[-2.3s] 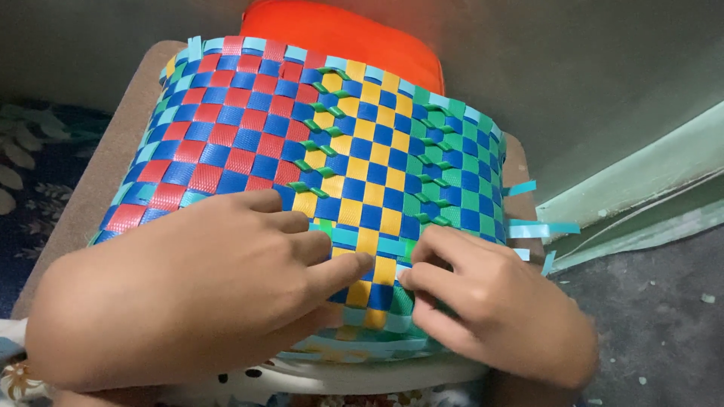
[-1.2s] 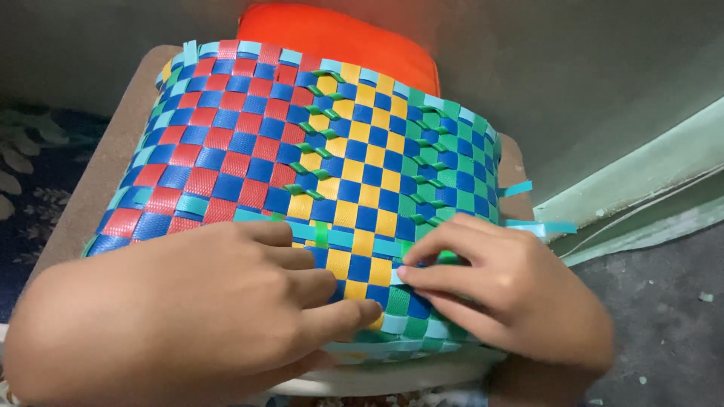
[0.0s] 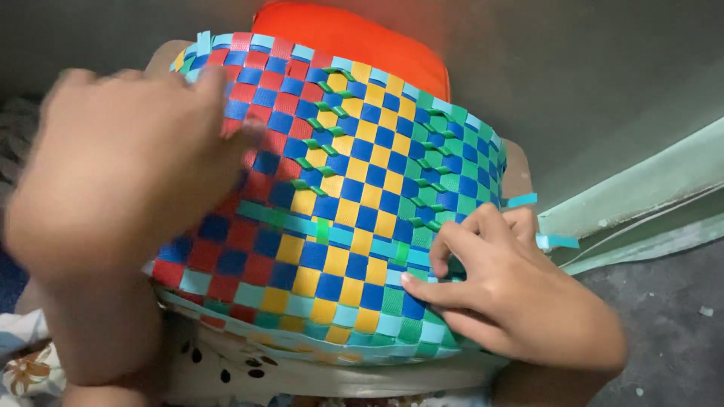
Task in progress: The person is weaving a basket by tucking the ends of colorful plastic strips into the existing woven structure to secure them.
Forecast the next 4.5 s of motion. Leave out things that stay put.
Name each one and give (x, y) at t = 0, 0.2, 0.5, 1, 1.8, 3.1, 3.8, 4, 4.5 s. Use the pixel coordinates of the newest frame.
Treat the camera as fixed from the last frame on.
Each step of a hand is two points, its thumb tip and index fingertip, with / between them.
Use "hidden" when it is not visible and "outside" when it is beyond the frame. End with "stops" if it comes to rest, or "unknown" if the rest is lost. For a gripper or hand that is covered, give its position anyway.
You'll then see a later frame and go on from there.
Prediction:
light blue plastic strip: (399, 278) (402, 281) (406, 283) (380, 277) (369, 262) (354, 261) (358, 264) stops
left hand: (252, 136)/(187, 133) (172, 100)/(118, 70) (200, 16)/(174, 29) (192, 27)/(172, 39) (253, 64)/(214, 23) (281, 96)/(284, 45) stops
right hand: (449, 310)/(408, 292) (454, 310)/(417, 290) (449, 307)/(415, 290) (444, 291)/(387, 275) (384, 273)/(373, 260) (365, 285)/(350, 257) (375, 283)/(362, 262) stops

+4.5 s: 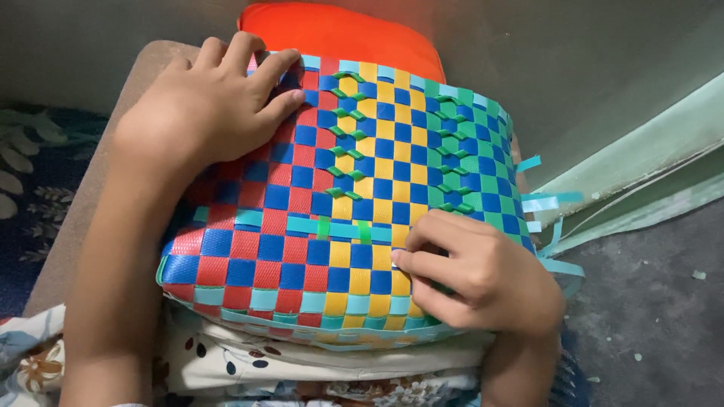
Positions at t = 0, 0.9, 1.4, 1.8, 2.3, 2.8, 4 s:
light blue plastic strip: (396, 260) (398, 257) (398, 258) (394, 262) (358, 250) (359, 258) (360, 257)
left hand: (294, 96)/(285, 48) (297, 94)/(288, 44) (297, 87)/(285, 44) (293, 78)/(279, 41) (292, 75)/(280, 41) (293, 74)/(276, 35) (290, 74)/(275, 37)
right hand: (410, 276)/(399, 264) (426, 280)/(402, 264) (426, 282)/(398, 265) (412, 282)/(395, 277) (392, 270)/(364, 251) (357, 267)/(364, 260) (374, 272)/(365, 264)

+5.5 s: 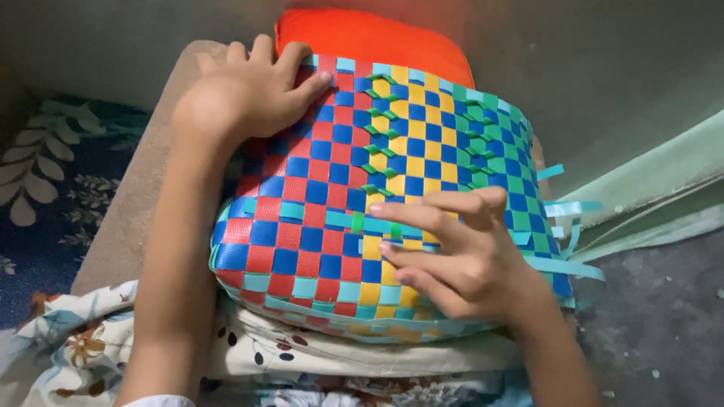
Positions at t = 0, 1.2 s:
right hand: (397, 272)/(384, 257) (365, 253)/(366, 248)

